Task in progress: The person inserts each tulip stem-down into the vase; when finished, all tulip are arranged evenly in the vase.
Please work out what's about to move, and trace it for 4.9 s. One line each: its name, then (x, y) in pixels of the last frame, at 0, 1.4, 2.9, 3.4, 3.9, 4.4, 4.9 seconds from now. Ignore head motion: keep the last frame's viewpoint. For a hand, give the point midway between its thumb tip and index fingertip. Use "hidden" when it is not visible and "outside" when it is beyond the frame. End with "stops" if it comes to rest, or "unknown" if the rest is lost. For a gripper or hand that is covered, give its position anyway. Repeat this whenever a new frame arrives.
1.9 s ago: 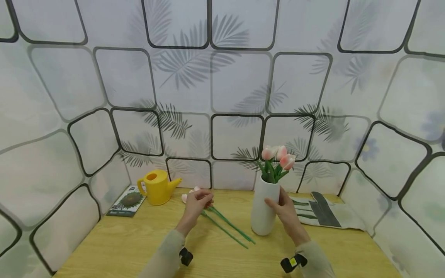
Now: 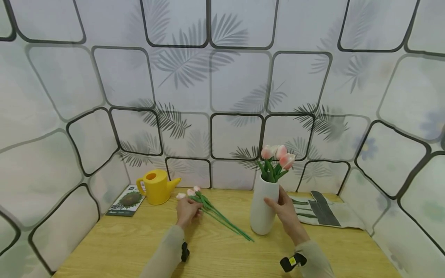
pink tulip with green stem: (207, 213) (209, 188) (220, 146) (231, 141) (243, 142) (252, 159) (258, 164)
left hand: (201, 204) (203, 181) (214, 138) (228, 132) (241, 132) (251, 151) (258, 161)

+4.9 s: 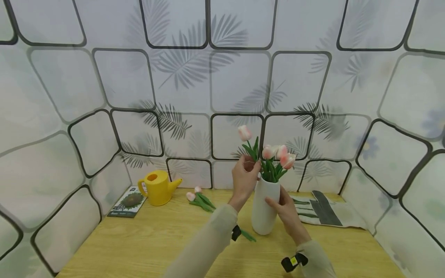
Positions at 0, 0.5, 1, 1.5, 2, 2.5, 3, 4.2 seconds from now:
left hand: (258, 161) (263, 165) (266, 171) (264, 170) (262, 171) (251, 185) (224, 197) (210, 207)

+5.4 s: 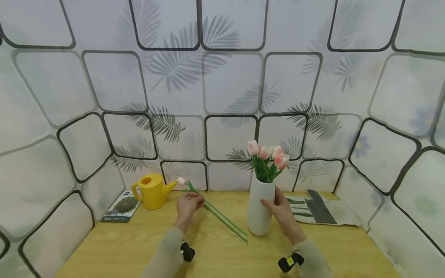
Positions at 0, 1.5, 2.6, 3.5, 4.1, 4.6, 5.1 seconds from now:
pale pink tulip with green stem: (208, 204) (208, 166) (220, 147) (241, 154) (251, 162) (261, 168) (263, 171)
left hand: (201, 195) (201, 157) (216, 137) (242, 147) (252, 164) (260, 175) (260, 173)

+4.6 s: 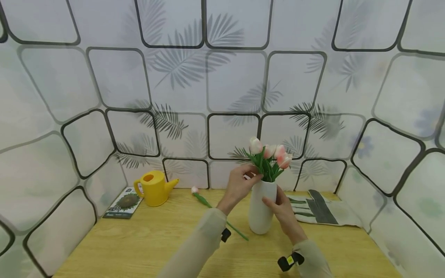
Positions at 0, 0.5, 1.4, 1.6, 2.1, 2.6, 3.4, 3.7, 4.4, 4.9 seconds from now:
pink tulip with green stem: (211, 207) (211, 207) (211, 207) (211, 207) (211, 207) (211, 207) (211, 207) (224, 208) (221, 206) (215, 199)
left hand: (263, 173) (262, 172) (255, 177) (247, 181) (232, 187) (220, 194) (210, 205) (209, 205) (210, 201) (207, 192)

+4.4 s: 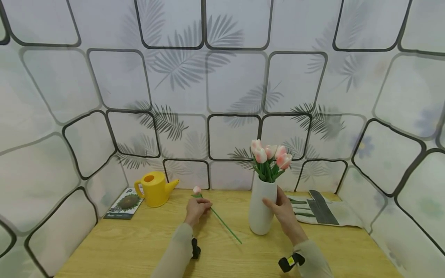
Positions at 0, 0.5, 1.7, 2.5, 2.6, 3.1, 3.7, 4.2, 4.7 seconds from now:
pink tulip with green stem: (214, 212) (209, 203) (208, 186) (208, 170) (208, 167) (214, 155) (217, 152) (228, 153) (241, 166)
left hand: (210, 202) (207, 193) (208, 173) (208, 157) (207, 154) (212, 147) (219, 144) (233, 147) (248, 162)

